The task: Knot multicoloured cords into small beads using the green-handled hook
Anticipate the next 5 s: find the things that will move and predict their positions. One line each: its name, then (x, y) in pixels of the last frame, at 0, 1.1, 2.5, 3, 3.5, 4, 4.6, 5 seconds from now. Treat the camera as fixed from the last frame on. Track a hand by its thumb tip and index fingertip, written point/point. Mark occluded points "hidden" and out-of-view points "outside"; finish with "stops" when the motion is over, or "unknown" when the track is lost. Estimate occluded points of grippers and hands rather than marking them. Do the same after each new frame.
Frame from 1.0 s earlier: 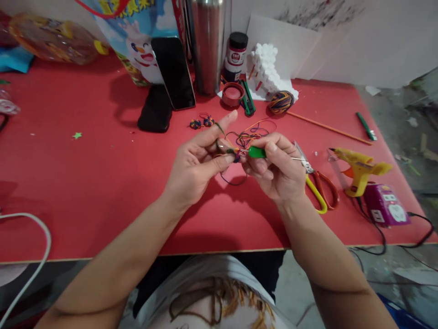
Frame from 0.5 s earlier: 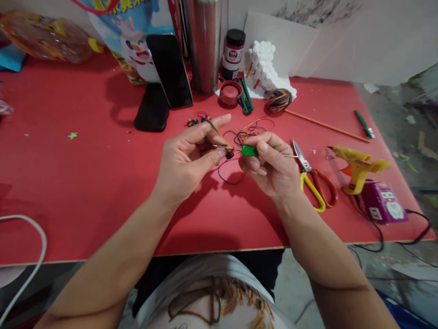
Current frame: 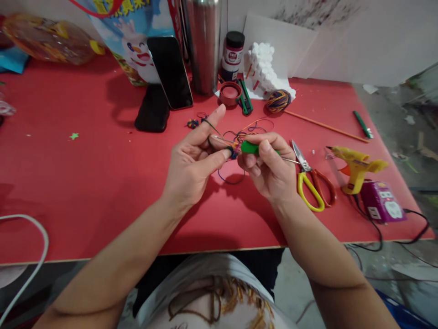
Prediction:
multicoloured knotted cord piece: (233, 151) (234, 149) (233, 149) (229, 147) (227, 144) (231, 152) (230, 147) (230, 147)
left hand: (235, 152)/(224, 110) (234, 152)/(227, 121) (234, 156)/(231, 123) (232, 148)/(217, 105) (227, 142)/(215, 102) (235, 150)/(220, 99) (230, 145)/(216, 103) (230, 146)/(219, 107)
right hand: (262, 140)/(250, 142) (256, 138)/(247, 139) (258, 135)/(245, 137) (253, 140)/(242, 143) (255, 140)/(246, 141) (261, 150)/(250, 150) (260, 138)/(247, 140) (267, 135)/(250, 140)

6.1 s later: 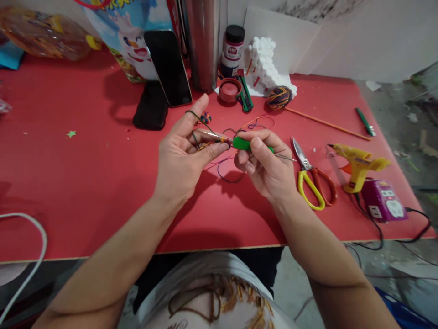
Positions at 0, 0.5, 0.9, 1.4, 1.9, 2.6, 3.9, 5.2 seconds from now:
green-handled crochet hook: (248, 145) (246, 148) (247, 150) (253, 147) (260, 146) (277, 149) (250, 143) (242, 162)
multicoloured knotted cord piece: (226, 142) (224, 141) (226, 144) (222, 142) (218, 141) (221, 154) (228, 142) (225, 150)
left hand: (231, 146)/(210, 98) (232, 143)/(186, 83) (231, 146)/(200, 96) (227, 141)/(200, 94) (222, 140)/(197, 91) (226, 155)/(217, 104) (233, 145)/(218, 104) (241, 154)/(213, 106)
right hand: (253, 136)/(242, 137) (247, 141)/(238, 138) (251, 150)/(241, 139) (259, 140)/(248, 137) (266, 138)/(254, 136) (280, 134)/(269, 141) (256, 131)/(244, 136) (232, 162)/(226, 149)

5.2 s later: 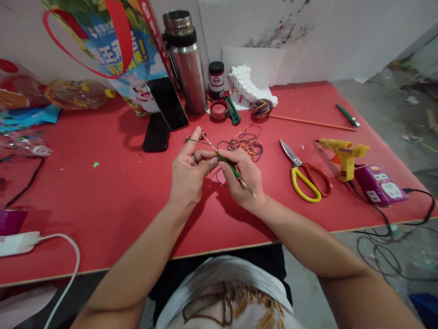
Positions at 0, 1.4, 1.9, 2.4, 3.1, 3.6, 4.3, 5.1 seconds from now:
green-handled crochet hook: (230, 165) (242, 152) (239, 153) (239, 156) (242, 153) (242, 153) (240, 153) (247, 147)
multicoloured knotted cord piece: (217, 158) (219, 164) (218, 163) (217, 162) (220, 158) (220, 159) (218, 156) (226, 149)
left hand: (228, 159)/(204, 126) (223, 171)/(209, 123) (227, 168)/(211, 126) (227, 167)/(200, 123) (226, 164)/(211, 129) (228, 167)/(212, 130) (225, 163)/(210, 128) (208, 139)/(220, 161)
right hand: (222, 167)/(216, 157) (230, 148)/(224, 150) (233, 146)/(225, 147) (227, 154)/(224, 149) (229, 150)/(226, 145) (229, 150)/(226, 145) (228, 151)/(225, 144) (236, 143)/(234, 138)

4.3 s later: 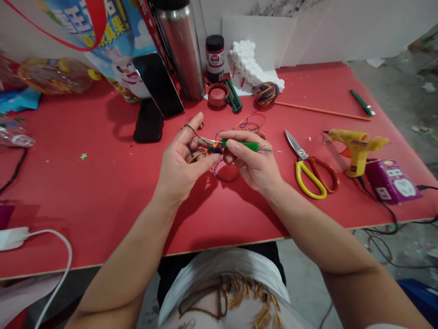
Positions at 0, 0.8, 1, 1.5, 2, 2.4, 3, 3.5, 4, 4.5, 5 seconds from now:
green-handled crochet hook: (240, 145) (249, 138) (249, 139) (252, 137) (246, 142) (247, 142) (241, 146) (239, 152) (236, 157) (238, 157) (236, 147)
multicoloured knotted cord piece: (216, 149) (223, 141) (224, 141) (226, 140) (220, 146) (221, 146) (217, 149) (211, 146) (207, 145) (211, 144) (214, 146)
left hand: (223, 156)/(206, 116) (203, 129)/(217, 155) (201, 129)/(212, 147) (198, 125)/(206, 143) (213, 139)/(215, 143) (208, 136)/(215, 149) (217, 144)/(215, 140) (222, 151)/(210, 134) (218, 148)/(206, 125) (220, 147)/(205, 123) (216, 149)/(208, 127)
right hand: (226, 143)/(223, 135) (235, 134)/(233, 127) (235, 134)/(233, 127) (237, 131)/(236, 125) (231, 136)/(229, 132) (231, 137)/(230, 132) (227, 144)/(224, 136) (222, 151)/(218, 140) (224, 156)/(214, 144) (225, 154)/(213, 145) (231, 144)/(218, 131)

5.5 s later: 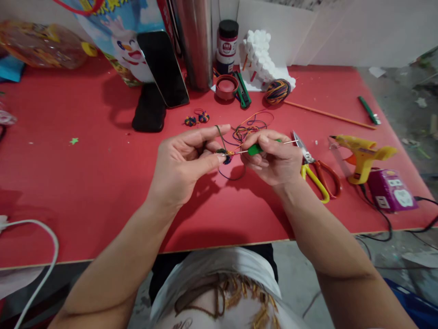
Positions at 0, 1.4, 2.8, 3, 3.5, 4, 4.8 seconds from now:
green-handled crochet hook: (260, 148) (269, 147) (235, 170) (239, 173) (261, 166) (270, 151) (257, 142)
multicoloured knotted cord piece: (225, 155) (220, 148) (218, 140) (217, 140) (215, 142) (218, 150) (229, 145)
left hand: (227, 157)/(226, 126) (221, 149)/(225, 124) (225, 140)/(217, 111) (224, 139)/(218, 109) (222, 140)/(218, 115) (223, 146)/(224, 115) (233, 147)/(222, 123)
right hand: (259, 135)/(246, 145) (255, 135)/(246, 140) (223, 163)/(217, 146) (226, 165)/(221, 147) (242, 157)/(228, 154) (254, 138)/(245, 144) (259, 126)/(245, 133)

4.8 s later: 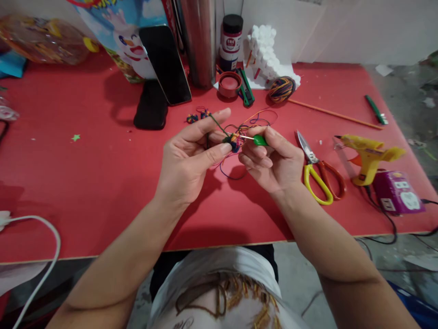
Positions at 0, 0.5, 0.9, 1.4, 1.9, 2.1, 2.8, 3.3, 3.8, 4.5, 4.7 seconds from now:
green-handled crochet hook: (261, 141) (255, 142) (253, 146) (253, 143) (253, 147) (253, 145) (254, 143) (257, 142) (256, 144) (252, 151) (256, 149)
multicoloured knotted cord piece: (232, 143) (230, 145) (232, 151) (232, 143) (234, 148) (240, 148) (239, 147) (237, 146) (231, 141) (228, 144) (225, 140)
left hand: (236, 146)/(226, 121) (230, 146)/(224, 114) (233, 152)/(228, 118) (231, 149)/(221, 110) (236, 146)/(225, 105) (242, 150)/(235, 110) (238, 150)/(226, 108) (239, 148)/(229, 110) (236, 142)/(209, 97) (229, 144)/(215, 107) (226, 143)/(213, 106)
right hand: (264, 125)/(249, 132) (255, 126)/(244, 135) (251, 132)/(241, 140) (257, 126)/(241, 131) (253, 133)/(242, 142) (253, 131)/(242, 135) (259, 127)/(252, 138) (252, 129)/(248, 136) (250, 132)/(245, 133) (248, 142)/(234, 131) (252, 139)/(239, 129)

